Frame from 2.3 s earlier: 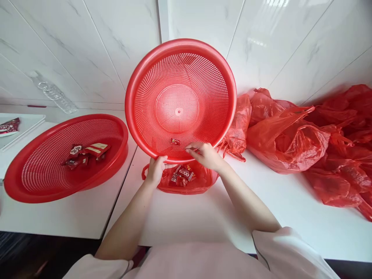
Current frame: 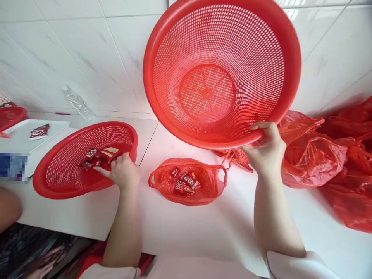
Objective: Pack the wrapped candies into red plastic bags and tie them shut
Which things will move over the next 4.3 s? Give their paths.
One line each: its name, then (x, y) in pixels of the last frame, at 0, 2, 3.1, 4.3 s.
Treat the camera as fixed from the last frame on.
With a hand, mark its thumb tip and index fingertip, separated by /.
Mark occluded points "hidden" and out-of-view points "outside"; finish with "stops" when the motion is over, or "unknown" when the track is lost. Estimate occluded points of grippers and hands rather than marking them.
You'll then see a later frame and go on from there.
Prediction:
red plastic colander basket: (220, 74) (83, 160) stops
red plastic colander basket: (86, 160) (179, 132) stops
red plastic bag: (186, 182) (186, 182) (214, 189) (205, 182)
left hand: (132, 163)/(131, 154) (153, 157)/(154, 165) (192, 158)/(181, 121) (198, 168)/(206, 167)
right hand: (239, 139)/(251, 129) (150, 183)/(144, 175) (244, 151)/(246, 147) (215, 154)/(206, 145)

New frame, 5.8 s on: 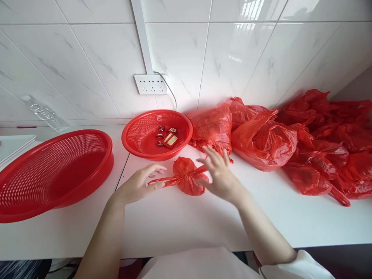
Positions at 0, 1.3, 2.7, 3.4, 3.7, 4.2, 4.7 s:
red plastic bag: hidden hidden hidden (248, 157) (246, 157) (196, 168) (179, 179)
large red bag of spare bags: (265, 140) (265, 140) hidden (271, 132) (266, 145) stops
left hand: (162, 180)/(166, 171) (155, 168)/(157, 159) (158, 169)/(160, 161) (161, 170)/(163, 162) (162, 170)/(164, 162) (200, 191)/(188, 163) (152, 181)/(151, 193)
right hand: (198, 180)/(196, 163) (278, 135)/(274, 129) unknown

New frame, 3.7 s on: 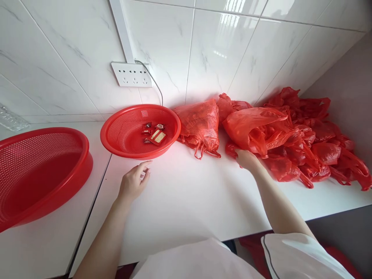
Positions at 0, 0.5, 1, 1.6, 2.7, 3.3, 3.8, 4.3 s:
red plastic bag: (232, 152) (182, 172) (162, 184) (155, 194) (156, 186) (157, 187) (156, 186) (149, 179)
left hand: (149, 171)/(151, 162) (190, 191)/(177, 162) (138, 184)/(137, 197) (126, 183)/(121, 201) (151, 196)/(160, 182) (153, 195)/(152, 168) (152, 191)/(152, 173) (130, 154)/(137, 155)
right hand: (233, 156)/(231, 153) (193, 155)/(185, 152) (196, 157)/(198, 155) (181, 188)/(174, 183) (176, 184)/(175, 176) (172, 179)/(177, 176) (184, 189)/(170, 165) (175, 177)/(165, 164)

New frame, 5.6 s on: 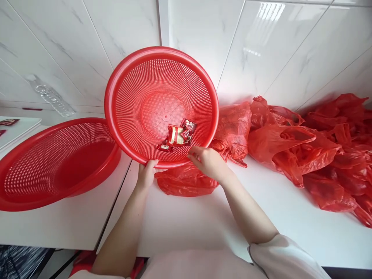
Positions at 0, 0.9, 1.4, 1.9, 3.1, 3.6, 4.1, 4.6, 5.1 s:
red plastic colander basket: (162, 108) (155, 100) (164, 104) (167, 101) (157, 102) (181, 112) (165, 106) (150, 97) (180, 106)
red and yellow snack packet: (176, 135) (176, 135) (176, 135) (176, 135) (176, 135) (192, 138) (191, 146) (197, 162) (198, 170)
small dark red wrapped candy: (189, 152) (187, 175) stops
small dark red wrapped candy: (165, 147) (165, 147) (165, 147) (165, 147) (189, 166) (191, 167) (192, 168) hidden hidden
left hand: (157, 159)/(155, 151) (159, 157)/(155, 147) (163, 159)/(161, 152) (163, 160)/(162, 152) (160, 158)/(156, 149) (172, 164)/(171, 156) (164, 160)/(163, 150) (159, 158)/(156, 152) (169, 163)/(170, 157)
right hand: (191, 156)/(191, 156) (203, 158)/(201, 159) unknown

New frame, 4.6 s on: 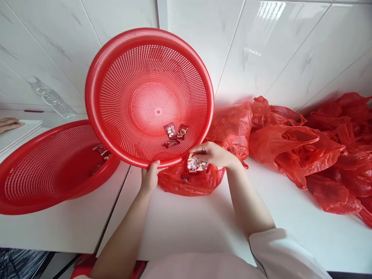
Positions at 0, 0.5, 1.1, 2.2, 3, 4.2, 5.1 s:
red plastic colander basket: (57, 167) (57, 167) (57, 167) (57, 167) (57, 167) (57, 167) (120, 137)
red plastic colander basket: (149, 98) (180, 108) (150, 96) (184, 111) (143, 98) (152, 114) (227, 62)
red and yellow snack packet: (197, 164) (198, 172) stops
small dark red wrapped candy: (171, 143) (184, 150) (192, 153) hidden hidden hidden hidden
red candy with white lettering: (170, 130) (170, 130) (170, 130) (176, 151) (180, 173) stops
left hand: (159, 160)/(156, 154) (169, 165)/(170, 159) (158, 160)/(155, 154) (171, 165)/(169, 154) (154, 159)/(150, 150) (149, 158)/(153, 150) (150, 160)/(138, 156)
right hand: (193, 158)/(186, 158) (184, 153)/(180, 150) (190, 151)/(189, 149) (177, 158)/(175, 149) (190, 157)/(188, 155) (192, 147)/(191, 134) (250, 127)/(264, 115)

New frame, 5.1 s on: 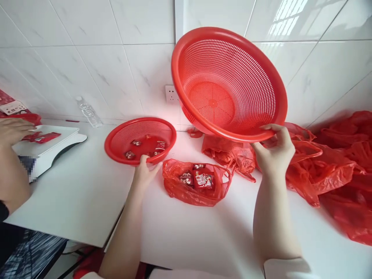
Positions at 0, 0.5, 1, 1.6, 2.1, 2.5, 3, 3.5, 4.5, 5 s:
red plastic colander basket: (141, 141) (159, 140) (178, 140) stops
red plastic colander basket: (227, 87) (111, 137) (70, 193) (88, 163) stops
red plastic bag: (196, 183) (196, 183) (196, 183) (196, 183) (199, 184) (201, 176) (215, 196) (204, 184) (206, 182) (207, 190)
right hand: (250, 137)/(262, 128) (195, 163)/(200, 151) (120, 195)/(122, 181) (123, 197)/(115, 185) (229, 173)/(232, 170) (248, 139)/(249, 141) (218, 144)/(210, 139) (220, 174)/(215, 174) (235, 159)/(233, 160) (254, 170)/(250, 168)

